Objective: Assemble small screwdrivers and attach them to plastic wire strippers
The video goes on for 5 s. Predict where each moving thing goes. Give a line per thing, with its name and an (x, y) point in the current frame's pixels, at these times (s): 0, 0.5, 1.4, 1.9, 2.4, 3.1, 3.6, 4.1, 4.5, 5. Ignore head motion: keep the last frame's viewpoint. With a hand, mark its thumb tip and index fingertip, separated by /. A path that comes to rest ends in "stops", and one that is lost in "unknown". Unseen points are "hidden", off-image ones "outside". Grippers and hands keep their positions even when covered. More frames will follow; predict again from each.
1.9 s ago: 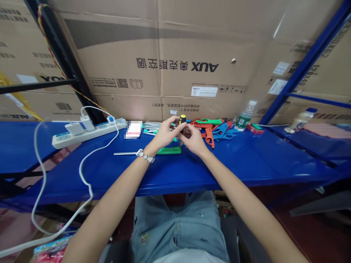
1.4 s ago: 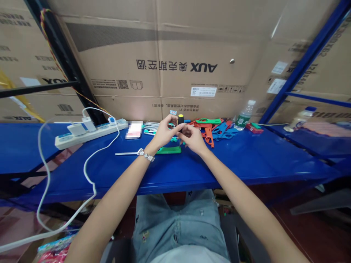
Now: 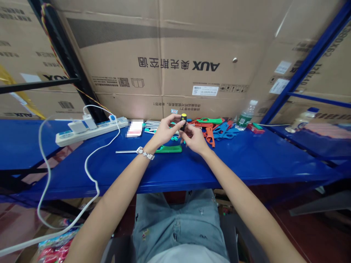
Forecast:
black and yellow screwdriver: (183, 123) (180, 123) (181, 123) (181, 123) (180, 122) (183, 125) (185, 122) (191, 133) (192, 140) (190, 141)
left hand: (185, 122)/(185, 119) (188, 123)/(181, 120) (187, 121)/(179, 121) (186, 123)/(181, 119) (187, 123)/(179, 122) (179, 151)/(177, 148) (179, 152)/(177, 148) (179, 146)/(180, 148) stops
right hand: (176, 131)/(182, 135) (175, 132)/(182, 134) (174, 133)/(183, 134) (175, 132)/(180, 135) (175, 131)/(180, 131) (175, 130)/(183, 131) (179, 127)/(185, 129) (187, 135)/(193, 137) (189, 143)/(192, 142) (189, 144)/(192, 142)

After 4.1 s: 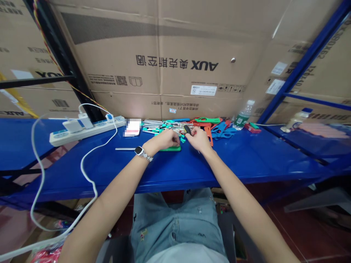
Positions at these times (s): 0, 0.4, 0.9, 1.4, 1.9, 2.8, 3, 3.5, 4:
black and yellow screwdriver: (189, 132) (190, 140) (188, 141) hidden hidden hidden hidden hidden hidden
green long-nozzle lighter: (168, 149) (168, 149) (168, 149) (169, 147) (168, 149) (167, 148) (167, 148) (171, 139) (171, 137)
left hand: (177, 146)/(178, 147) (175, 144)/(177, 146) (177, 144)/(178, 145) (176, 143)/(179, 145) (176, 143)/(179, 145) (174, 143)/(176, 144) (174, 143)/(176, 145) (182, 134)/(180, 135) (181, 127)/(180, 128)
right hand: (185, 135)/(192, 136) (187, 142)/(190, 141) (187, 144)/(190, 142) (179, 150)/(179, 144) (177, 151)/(179, 146) (176, 151)/(177, 146) (175, 151)/(177, 146) (174, 141)/(176, 138) (177, 132)/(175, 128)

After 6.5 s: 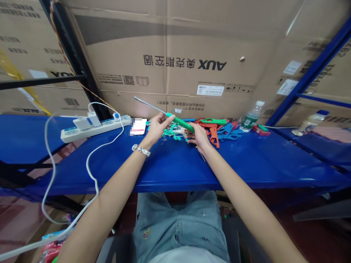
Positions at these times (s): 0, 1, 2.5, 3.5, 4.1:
green long-nozzle lighter: (183, 123) (188, 151) (187, 156) stops
small green nozzle collar: hidden (178, 131) (169, 116) (163, 114) (156, 109)
left hand: (176, 117)/(171, 121) (180, 118)/(178, 127) (168, 103)/(172, 116) (156, 101)/(162, 109) (151, 98)/(159, 105)
right hand: (188, 123)/(189, 126) (175, 126)/(176, 134) (173, 127)/(174, 135) (169, 129)/(172, 139) (174, 130)/(175, 137)

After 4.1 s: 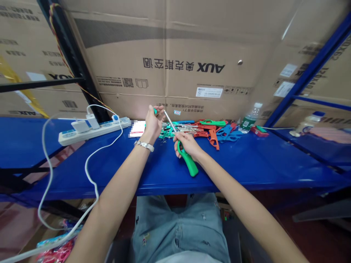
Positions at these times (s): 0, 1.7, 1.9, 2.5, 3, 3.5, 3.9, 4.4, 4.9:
green long-nozzle lighter: (188, 159) (180, 129) (180, 128) (179, 122) (177, 117) (169, 120) (169, 118) (147, 127) (148, 121)
left hand: (150, 100)/(159, 107) (181, 124)/(180, 119) (182, 124)/(180, 119) (179, 116)/(177, 116) (172, 112)/(172, 112) (158, 111)/(158, 111) (170, 121)/(169, 118) (172, 122)/(172, 125) (177, 121)/(174, 122)
right hand: (173, 132)/(174, 139) (176, 130)/(173, 126) unknown

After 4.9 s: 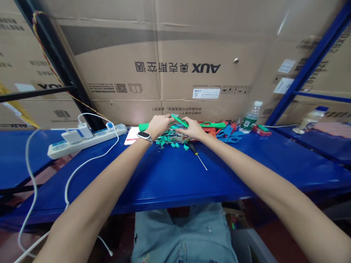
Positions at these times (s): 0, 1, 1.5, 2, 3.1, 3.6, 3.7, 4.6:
black and yellow screwdriver: (194, 151) (194, 151) (194, 151) (194, 151) (194, 151) (194, 148) (194, 148) (194, 142)
green long-nozzle lighter: (144, 127) (195, 123) (209, 119) (204, 121) (212, 124) stops
blue long-nozzle lighter: (184, 123) (184, 123) (184, 123) (184, 123) (178, 127) (163, 154) (166, 155) (171, 156)
left hand: (174, 125)/(172, 127) (187, 100)/(191, 110) (200, 117)/(201, 118) (174, 117)/(173, 122) (160, 122)/(160, 127) (144, 121)/(144, 121) (171, 142)/(167, 144) (174, 162)/(174, 154)
right hand: (177, 130)/(180, 122) (193, 129)/(188, 118) (215, 120)/(209, 117) (203, 121)/(199, 119) (178, 130)/(181, 133) (167, 149)/(176, 159) (169, 152)/(174, 159) (189, 144)/(196, 149)

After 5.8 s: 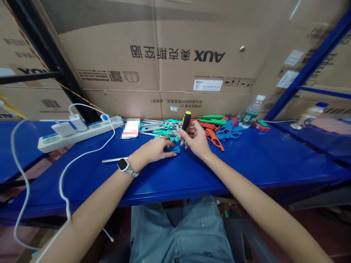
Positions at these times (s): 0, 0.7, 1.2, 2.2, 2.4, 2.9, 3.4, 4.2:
black and yellow screwdriver: (185, 124) (181, 125) (181, 124) (176, 123) (176, 125) (177, 125) stops
blue long-nozzle lighter: (172, 150) (169, 150) (164, 152) stops
left hand: (177, 154)/(175, 150) (176, 155)/(175, 150) (180, 127)/(182, 124) (187, 118)/(179, 117) (181, 115)/(184, 115) (183, 116)/(184, 119) stops
right hand: (177, 129)/(183, 128) (175, 133)/(179, 133) (176, 134)/(176, 136) (170, 132)/(182, 134) (171, 134)/(178, 137) (169, 135)/(174, 138) (171, 135)/(176, 135) (172, 134)/(178, 135)

